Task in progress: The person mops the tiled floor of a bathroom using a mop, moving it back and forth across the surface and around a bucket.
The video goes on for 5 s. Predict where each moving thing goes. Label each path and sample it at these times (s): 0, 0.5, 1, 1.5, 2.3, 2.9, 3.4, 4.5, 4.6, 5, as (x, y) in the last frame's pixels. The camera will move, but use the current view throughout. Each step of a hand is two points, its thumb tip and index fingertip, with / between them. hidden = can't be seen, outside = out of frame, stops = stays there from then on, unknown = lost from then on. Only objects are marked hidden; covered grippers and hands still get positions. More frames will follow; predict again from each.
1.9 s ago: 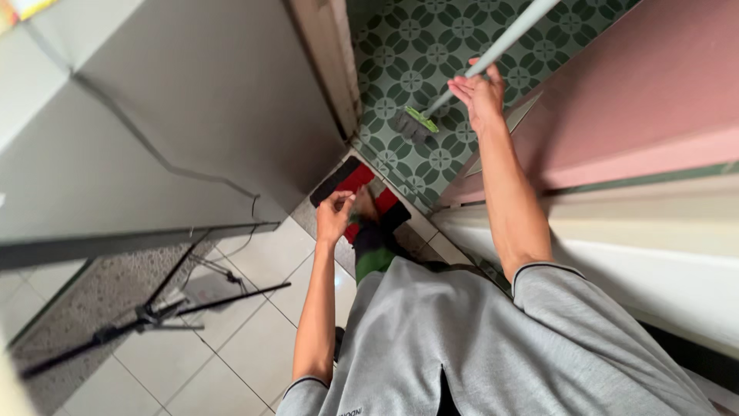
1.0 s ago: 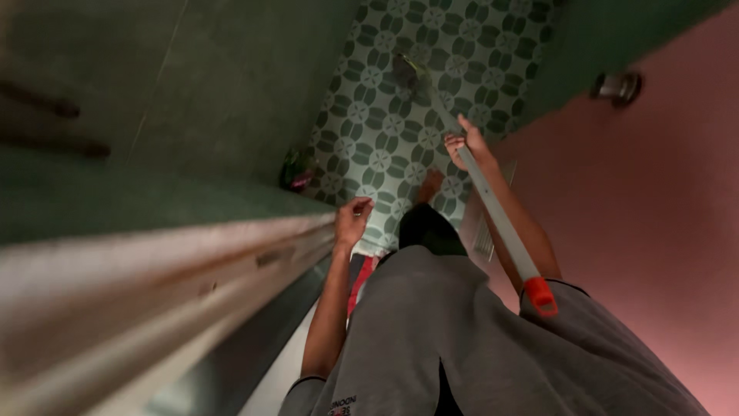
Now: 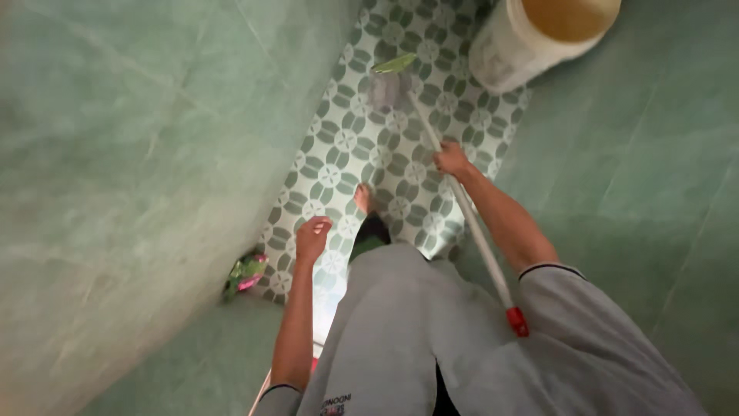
gray string mop with white handle and orange cap: (434, 140) (446, 82) (473, 37) (461, 53) (445, 92) (461, 91) (457, 86) (459, 88) (461, 84) (479, 34)
left hand: (328, 222)/(329, 219) (344, 155)/(343, 152) (405, 142)/(401, 144) (445, 144)/(442, 147) (443, 165)/(435, 164) (437, 177)/(430, 177) (457, 151)/(450, 152) (467, 141)/(459, 145) stops
right hand: (431, 154)/(429, 146) (454, 106)/(452, 101) (500, 74)/(492, 66) (486, 86)/(484, 84) (479, 111)/(477, 106) (478, 105)/(477, 106) (493, 92)/(483, 97) (488, 100)/(479, 91) (493, 94)/(481, 90) (511, 44)/(506, 48)

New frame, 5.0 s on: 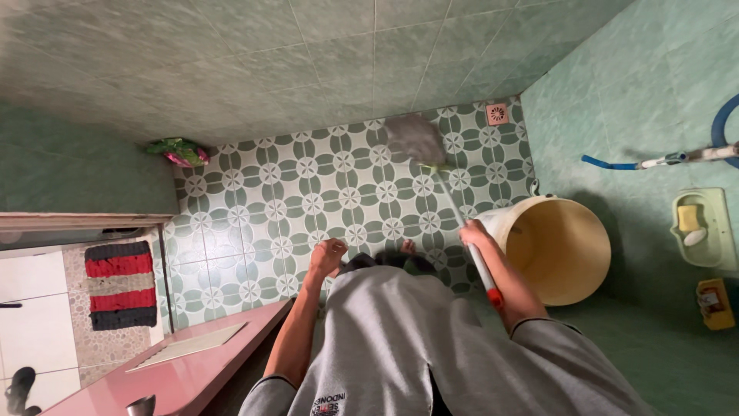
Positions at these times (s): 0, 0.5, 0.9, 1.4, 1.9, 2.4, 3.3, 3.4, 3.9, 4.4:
gray string mop with white handle and orange cap: (450, 200) (426, 205) (389, 215) (464, 203) (425, 209) (415, 215) (469, 226) (469, 223) (407, 213) (447, 216)
left hand: (347, 245)/(345, 242) (348, 243)/(346, 241) (349, 240)/(345, 237) (352, 243)/(348, 241) (354, 249)/(352, 245) (357, 245)/(353, 241) (359, 237)/(355, 232) (362, 235)/(358, 232) (365, 241)/(361, 237) (351, 242)/(351, 239)
right hand: (460, 231)/(456, 229) (434, 231)/(432, 227) (403, 251)/(403, 244) (467, 229)/(466, 229) (432, 234)/(428, 230) (433, 246)/(426, 238) (470, 253)/(466, 253) (466, 250)/(464, 249) (425, 240)/(418, 235) (454, 247)/(453, 237)

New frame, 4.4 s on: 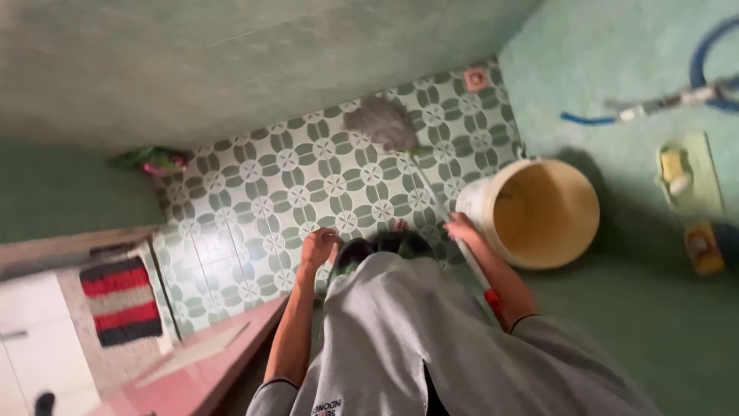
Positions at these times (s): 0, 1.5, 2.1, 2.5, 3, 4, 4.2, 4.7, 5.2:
gray string mop with white handle and orange cap: (432, 194) (411, 224) (392, 214) (364, 202) (433, 217) (421, 205) (452, 204) (431, 202) (417, 197)
left hand: (336, 234)/(336, 230) (301, 231)/(301, 228) (298, 238)/(300, 236) (301, 238)/(303, 235) (302, 239)/(302, 235) (343, 231)/(342, 227) stops
right hand: (442, 224)/(441, 214) (405, 242)/(399, 247) (383, 245)/(390, 244) (370, 245)/(372, 234) (422, 242)/(423, 238) (421, 236)/(422, 230) (449, 233)/(449, 231) (434, 232)/(433, 232) (432, 231)/(428, 223)

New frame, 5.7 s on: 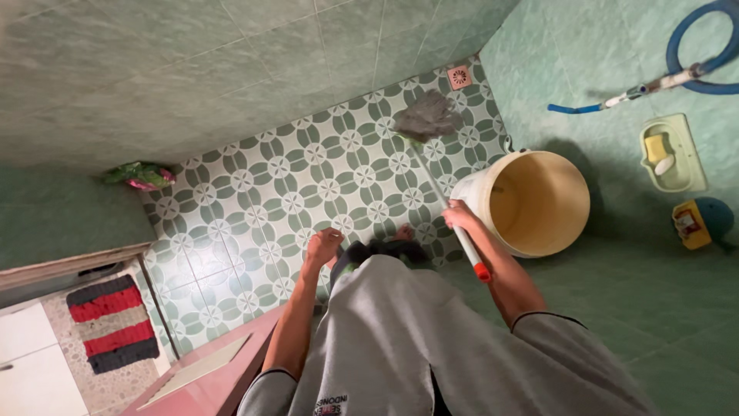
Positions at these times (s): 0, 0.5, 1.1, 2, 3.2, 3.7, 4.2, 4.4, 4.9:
gray string mop with white handle and orange cap: (436, 187) (376, 199) (423, 174) (372, 165) (328, 170) (296, 221) (295, 157) (294, 179) (296, 198)
left hand: (343, 234)/(341, 231) (348, 232)/(347, 229) (354, 240)/(353, 239) (321, 255)/(319, 257) (290, 260)/(290, 259) (294, 260)/(293, 261) (308, 264)/(308, 265) (316, 259)/(314, 260) (326, 247)/(323, 250)
right hand: (438, 210)/(438, 209) (408, 226)/(403, 219) (446, 197)/(440, 193) (397, 184)/(390, 180) (353, 183)/(349, 181) (334, 216)/(323, 219) (325, 157)/(320, 159) (325, 174)/(319, 176) (330, 182)/(320, 189)

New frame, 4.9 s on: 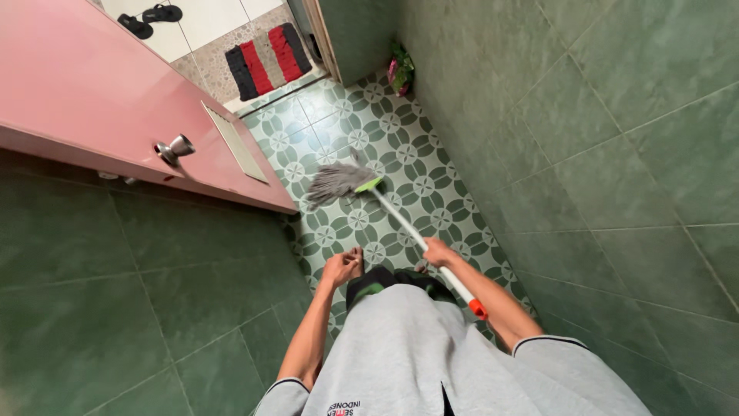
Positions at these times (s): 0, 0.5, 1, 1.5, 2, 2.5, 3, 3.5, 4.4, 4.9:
gray string mop with white handle and orange cap: (403, 222) (457, 230) (404, 255) (458, 264) (446, 269) (391, 279) (462, 252) (420, 272) (453, 247) (439, 266)
left hand: (360, 259)/(357, 254) (366, 271)/(364, 268) (362, 276)/(358, 273) (350, 310)/(348, 306) (353, 321)/(350, 316) (354, 327)/(351, 324) (360, 330)/(356, 326) (375, 329)/(371, 324) (394, 318)/(387, 314) (403, 320)/(396, 317)
right hand: (423, 254)/(414, 243) (467, 259)/(459, 251) (425, 289)/(409, 279) (461, 298)/(461, 285) (448, 299)/(448, 292) (419, 315)/(410, 301) (469, 276)/(464, 270) (440, 299)/(436, 292) (470, 272)/(467, 271) (463, 285)/(457, 282)

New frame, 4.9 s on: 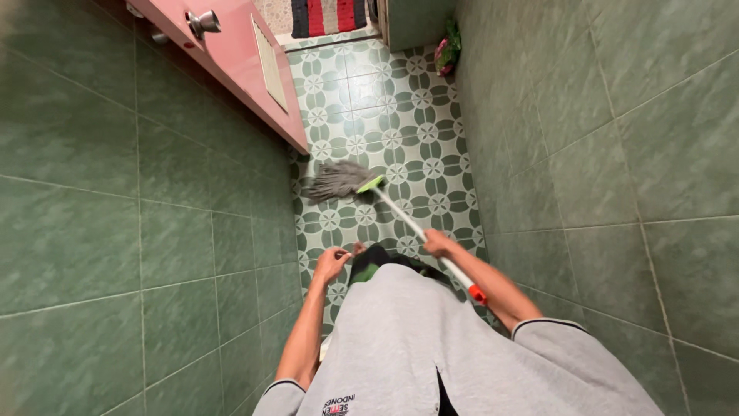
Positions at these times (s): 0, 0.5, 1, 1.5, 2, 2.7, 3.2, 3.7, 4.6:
gray string mop with white handle and orange cap: (406, 220) (453, 196) (388, 206) (444, 188) (382, 194) (432, 179) (363, 185) (424, 168) (396, 160)
left hand: (354, 251)/(350, 249) (347, 246)/(343, 243) (338, 239)/(334, 237) (330, 233)/(328, 232) (324, 228)/(323, 226) (312, 220)/(311, 219) (313, 217)/(312, 215) (323, 207)/(322, 206) (328, 198)/(326, 197)
right hand: (422, 243)/(418, 241) (459, 219)/(455, 218) (408, 234)/(402, 230) (449, 210)/(446, 210) (395, 220)/(392, 215) (432, 203)/(432, 201) (378, 215)/(374, 209) (431, 192)/(429, 189) (407, 183)/(403, 177)

